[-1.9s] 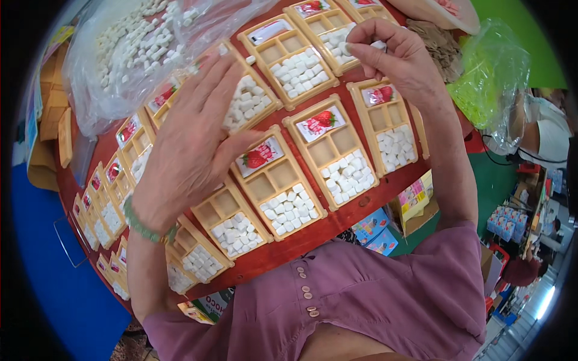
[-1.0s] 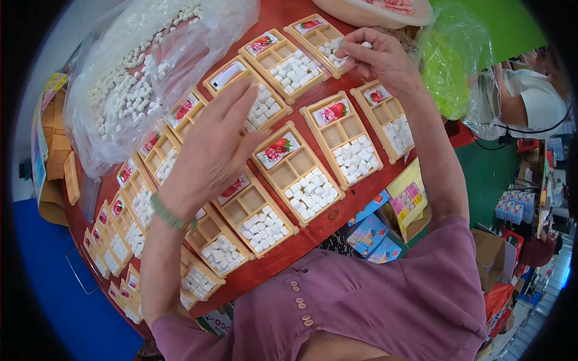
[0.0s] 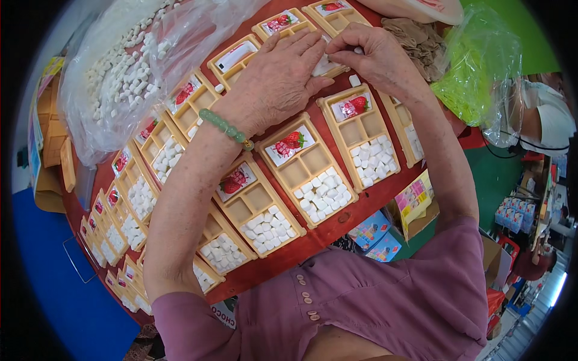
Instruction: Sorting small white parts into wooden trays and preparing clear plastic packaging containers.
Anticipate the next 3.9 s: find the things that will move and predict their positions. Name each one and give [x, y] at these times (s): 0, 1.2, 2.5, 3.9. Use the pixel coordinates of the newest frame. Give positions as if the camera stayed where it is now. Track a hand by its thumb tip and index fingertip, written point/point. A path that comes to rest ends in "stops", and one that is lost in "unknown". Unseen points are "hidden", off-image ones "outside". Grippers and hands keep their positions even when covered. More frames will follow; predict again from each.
left hand: [327, 81]/[324, 40] [327, 80]/[324, 41] [332, 78]/[329, 41] [329, 80]/[338, 73]
right hand: [333, 56]/[332, 52] [331, 53]/[334, 49] [343, 58]/[337, 48] [358, 71]/[359, 67]

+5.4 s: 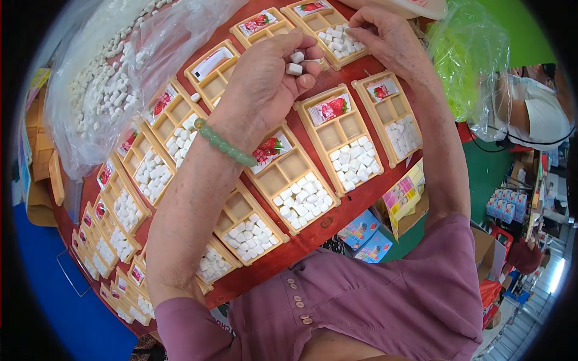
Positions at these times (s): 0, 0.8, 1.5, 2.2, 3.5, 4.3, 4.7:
small handful of white pieces: [295, 63] [290, 56] hidden hidden [248, 83] [243, 88] [244, 90]
left hand: [299, 33]/[310, 43] [314, 21]/[319, 29] [298, 32]/[309, 37] [286, 34]/[298, 40] [264, 42]/[278, 52] [259, 48]/[274, 56] [258, 51]/[273, 59]
right hand: [352, 30]/[355, 28] [355, 21]/[358, 21] [351, 31]/[353, 31] [346, 24]/[346, 20] [364, 34]/[363, 28] [338, 34]/[342, 29] [340, 25]/[342, 21]

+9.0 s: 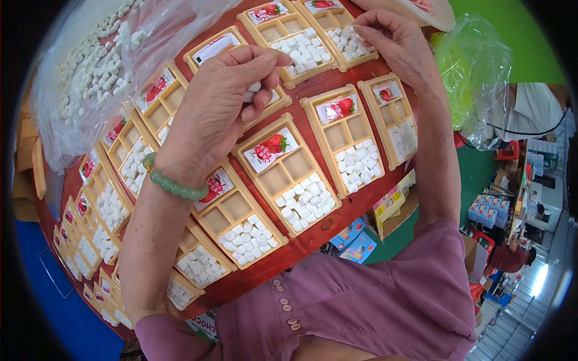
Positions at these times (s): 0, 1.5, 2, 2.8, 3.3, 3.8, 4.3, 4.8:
left hand: [273, 52]/[285, 62] [331, 61]/[330, 52] [321, 65]/[318, 59] [301, 41]/[299, 32] [285, 62]/[285, 56] [293, 69]/[290, 66] [299, 74]/[293, 73] unknown
right hand: [359, 29]/[356, 26] [360, 37]/[361, 33] [357, 36]/[355, 34] [353, 32]/[351, 32] [345, 36]/[343, 34] [338, 42]/[339, 38] [341, 44]/[343, 41] [353, 42]/[356, 39]

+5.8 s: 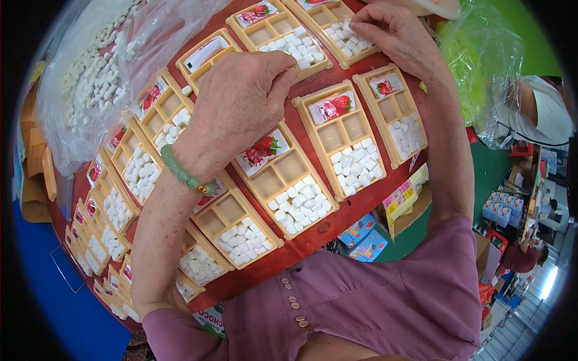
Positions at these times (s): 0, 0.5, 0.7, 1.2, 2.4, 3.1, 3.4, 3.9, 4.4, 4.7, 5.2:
left hand: [291, 75]/[288, 75] [289, 75]/[286, 76] [290, 76]/[287, 77] [293, 76]/[290, 76] [287, 80]/[285, 77] [281, 79]/[279, 75] [279, 80]/[278, 69] [274, 83]/[272, 75] [275, 91]/[274, 86] [275, 100]/[277, 95] [279, 109]/[278, 109]
right hand: [358, 28]/[360, 26] [355, 32]/[362, 33] [357, 34]/[362, 35] [369, 37]/[365, 31] [344, 24]/[345, 19] [347, 26]/[345, 24] [349, 27]/[346, 20] [335, 73]/[338, 22] [389, 40]/[384, 3] [355, 55]/[353, 15] [341, 67]/[340, 23]

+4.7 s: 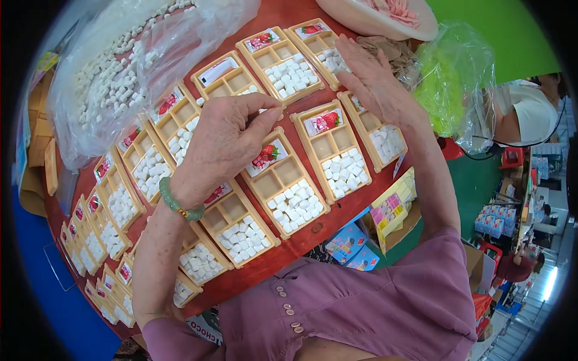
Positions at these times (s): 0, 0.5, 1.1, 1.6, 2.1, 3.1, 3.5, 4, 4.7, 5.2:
small white cylindrical piece: hidden hidden hidden hidden hidden hidden hidden hidden [255, 62] [292, 20]
left hand: [274, 114]/[275, 111] [278, 121]/[276, 122] [115, 54]/[107, 45] [118, 181]/[100, 138] [141, 312]/[112, 292] [132, 328]/[118, 321] [132, 328]/[118, 320] [132, 331]/[119, 322] [139, 325]/[123, 317] [131, 321]/[118, 317]
right hand: [341, 78]/[341, 43] [330, 89]/[330, 49] [371, 91]/[369, 50] [400, 166]/[395, 146] [402, 190]/[401, 166] [305, 77]/[310, 44] [306, 66]/[308, 43] [302, 49]/[310, 43] [246, 55]/[253, 63] [286, 21]/[283, 19]

